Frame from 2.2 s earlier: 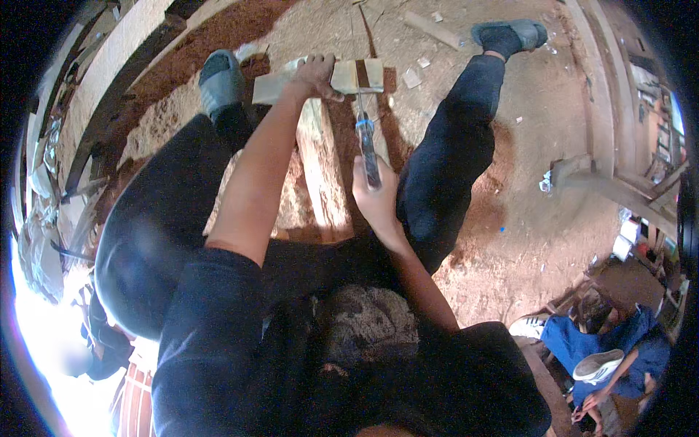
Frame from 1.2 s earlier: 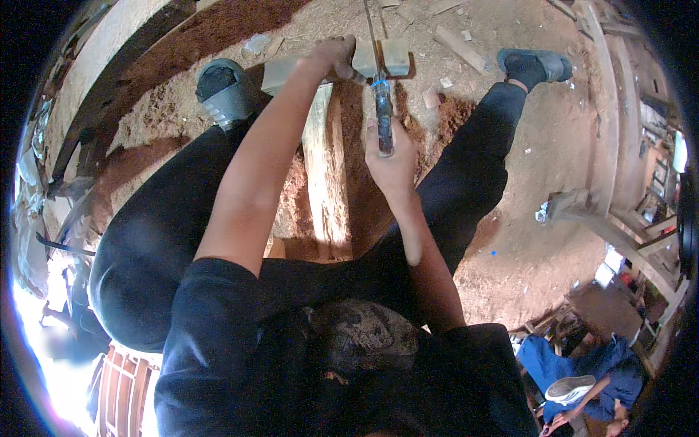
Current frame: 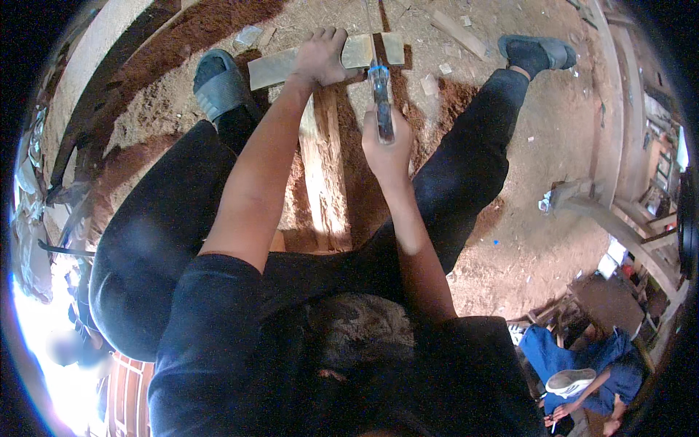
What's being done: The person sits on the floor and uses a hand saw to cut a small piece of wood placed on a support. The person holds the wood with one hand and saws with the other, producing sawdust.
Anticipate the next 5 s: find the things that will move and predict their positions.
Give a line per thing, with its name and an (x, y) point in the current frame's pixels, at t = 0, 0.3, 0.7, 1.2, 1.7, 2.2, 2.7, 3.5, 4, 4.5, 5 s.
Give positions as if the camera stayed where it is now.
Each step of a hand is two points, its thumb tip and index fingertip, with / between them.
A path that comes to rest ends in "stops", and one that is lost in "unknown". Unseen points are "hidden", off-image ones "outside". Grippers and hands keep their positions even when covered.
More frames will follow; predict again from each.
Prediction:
hand saw with blue band: (377, 63) (377, 107) (374, 100) (367, 58) (373, 77) (377, 114) (372, 81) (378, 101) (387, 102) (372, 73) (374, 102)
right hand: (366, 122)/(368, 131) (366, 151)/(367, 156) (360, 145)/(361, 143) (360, 117)/(362, 121) (361, 135)/(362, 136) (364, 156)/(366, 161) (360, 133)/(361, 137) (371, 160)/(373, 168) (378, 158)/(382, 167) (358, 138)/(362, 142) (359, 153)/(362, 152)

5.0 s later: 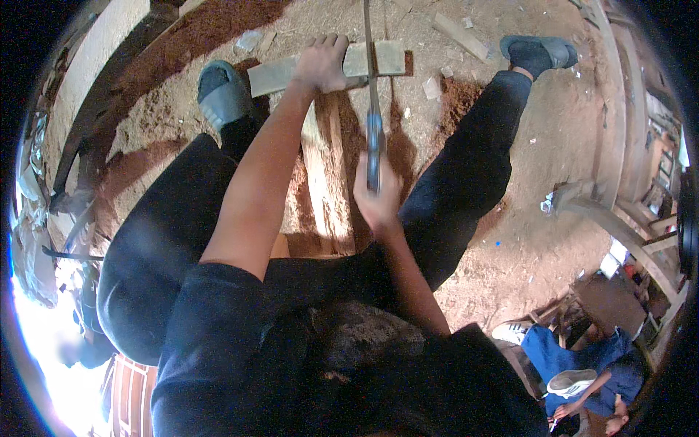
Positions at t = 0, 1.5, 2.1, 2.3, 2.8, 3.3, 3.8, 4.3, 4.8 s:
hand saw with blue band: (374, 107) (365, 82) (371, 85) (370, 79) (383, 119) (399, 129) (401, 132) (396, 138) (393, 135)
curved wooden plank: (327, 64) (321, 62) (320, 61) (319, 61) (325, 59) (328, 60) (316, 69) (325, 82) (330, 81)
left hand: (357, 80)/(337, 43) (360, 80)/(337, 39) (356, 73)/(336, 36) (347, 74)/(335, 39) (355, 74)/(343, 33) (365, 75)/(352, 33) (362, 83)/(351, 37) (365, 99)/(359, 54) (368, 100)/(362, 54)
right hand: (360, 160)/(363, 158) (354, 141)/(360, 127) (364, 131)/(365, 133) (361, 138)/(362, 139) (380, 172)/(381, 176) (411, 197)/(414, 199) (410, 201)/(426, 195) (394, 198)/(413, 170) (390, 191)/(409, 164)

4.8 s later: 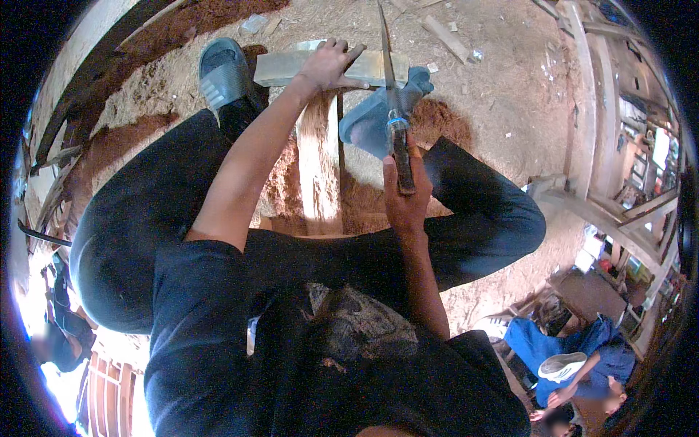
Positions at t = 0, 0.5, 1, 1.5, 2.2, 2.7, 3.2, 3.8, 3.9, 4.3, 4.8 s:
hand saw with blue band: (394, 109) (390, 122) (389, 129) (387, 113) (396, 133) (406, 152) (384, 124) (384, 95) (388, 88) (380, 105) (383, 108)
curved wooden plank: (331, 67) (332, 69) (333, 69) (331, 65) (322, 66) (310, 69) stops
right hand: (389, 160)/(407, 137) (382, 173)/(402, 149) (375, 172)/(396, 148) (382, 168)/(400, 146) (389, 180)/(406, 156) (404, 201)/(419, 177) (371, 172)/(393, 147) (372, 137)/(390, 122) (374, 126)/(394, 110) (364, 150)/(385, 129) (370, 153)/(389, 134)

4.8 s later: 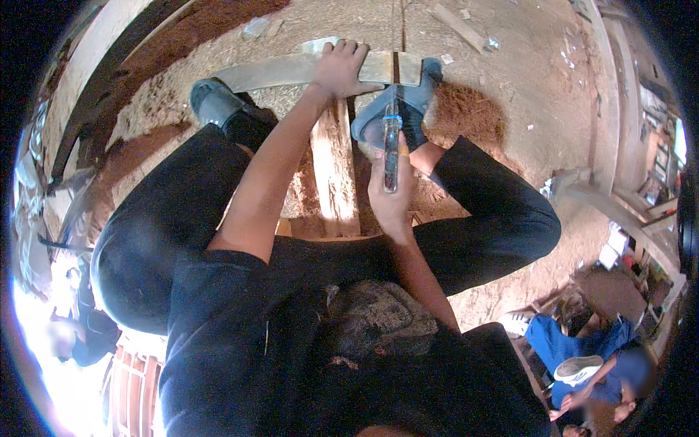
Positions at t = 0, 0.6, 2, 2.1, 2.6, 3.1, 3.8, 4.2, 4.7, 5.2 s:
hand saw with blue band: (392, 107) (402, 84) (391, 80) (390, 80) (390, 80) (390, 82) (391, 84) (396, 90) stops
curved wooden plank: (321, 69) (316, 64) (306, 45) (305, 45) (305, 45) (305, 44) (307, 43) (307, 50) (313, 66) (315, 68)
left hand: (379, 88)/(364, 49) (327, 79)/(322, 44) (332, 67)/(308, 36) (331, 68)/(308, 36) unknown
right hand: (382, 154)/(401, 134) (396, 124)/(409, 105) (386, 127)/(402, 108) (386, 128)/(402, 108) (386, 128)/(402, 108) (386, 128)/(398, 109) (386, 131)/(401, 111) (392, 143)/(411, 122) (403, 142)/(417, 124) (401, 139)/(414, 122)

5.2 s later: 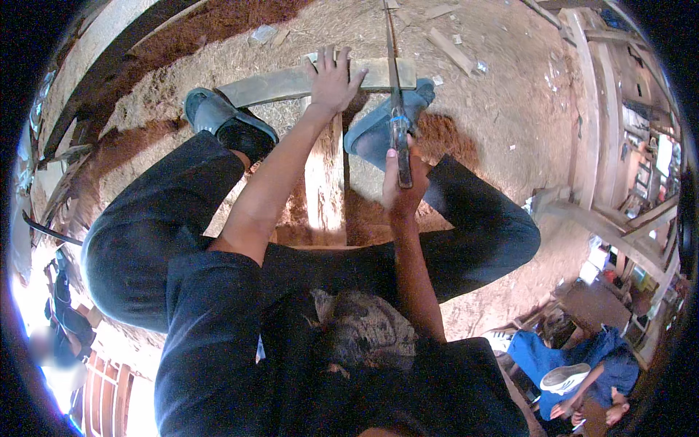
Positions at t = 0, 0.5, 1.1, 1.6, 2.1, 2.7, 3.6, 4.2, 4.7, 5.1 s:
hand saw with blue band: (398, 105) (391, 122) (403, 77) (396, 91) (407, 116) (399, 88) (496, 119) (525, 158) (521, 128) (501, 131)
curved wooden plank: (317, 80) (318, 81) (323, 80) (316, 78) (322, 78) (317, 78) (318, 75) (363, 69) (351, 72) (347, 75)
left hand: (365, 71)/(347, 50) (367, 72)/(353, 54) (366, 72)/(347, 60) (368, 70)/(344, 56) (374, 78)/(343, 59) (373, 77)/(343, 58) (362, 97)/(344, 55) (338, 81)/(348, 49) (329, 89)/(335, 50) (325, 79)/(272, 47)
right hand: (394, 151)/(408, 136) (378, 162)/(399, 141) (381, 117)/(398, 98) (379, 136)/(394, 118) (387, 145)/(399, 129) (380, 130)/(393, 115) (504, 184)/(496, 171) (519, 188)/(507, 192) (480, 143)/(499, 140) (456, 97)/(495, 94)

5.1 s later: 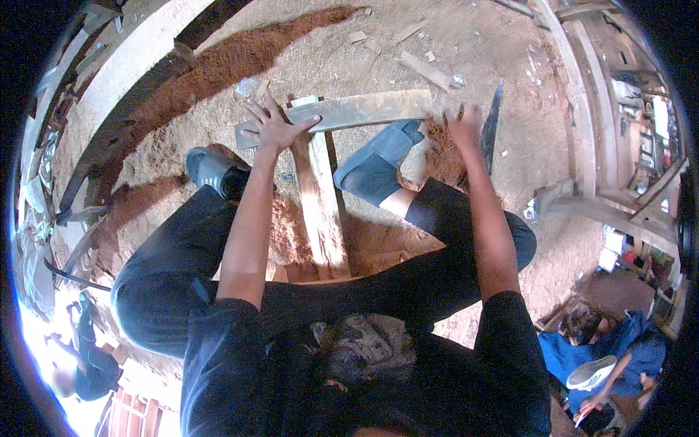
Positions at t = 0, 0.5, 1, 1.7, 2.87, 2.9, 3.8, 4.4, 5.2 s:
hand saw with blue band: (490, 137) (490, 137) (490, 137) (490, 137) (490, 137) (490, 137) (490, 137) (490, 142) (505, 146)
curved wooden plank: (333, 114) (334, 116) (337, 115) (336, 114) (338, 115) (338, 113) (346, 111) (340, 111) (350, 109)
left hand: (313, 121)/(260, 96) (310, 120)/(256, 91) (317, 117)/(263, 89) (320, 118)/(268, 88) (318, 120)/(267, 90) (317, 119)/(267, 90) (334, 116)/(293, 86) (333, 117)/(298, 95) (343, 112)/(305, 95)
right hand: (442, 117)/(480, 105) (354, 114)/(406, 71) (350, 114)/(401, 70) (354, 117)/(401, 74) (351, 117)/(400, 73) (349, 116)/(399, 72) (379, 100)/(420, 79) (451, 169)/(468, 168) (490, 148)/(493, 150)

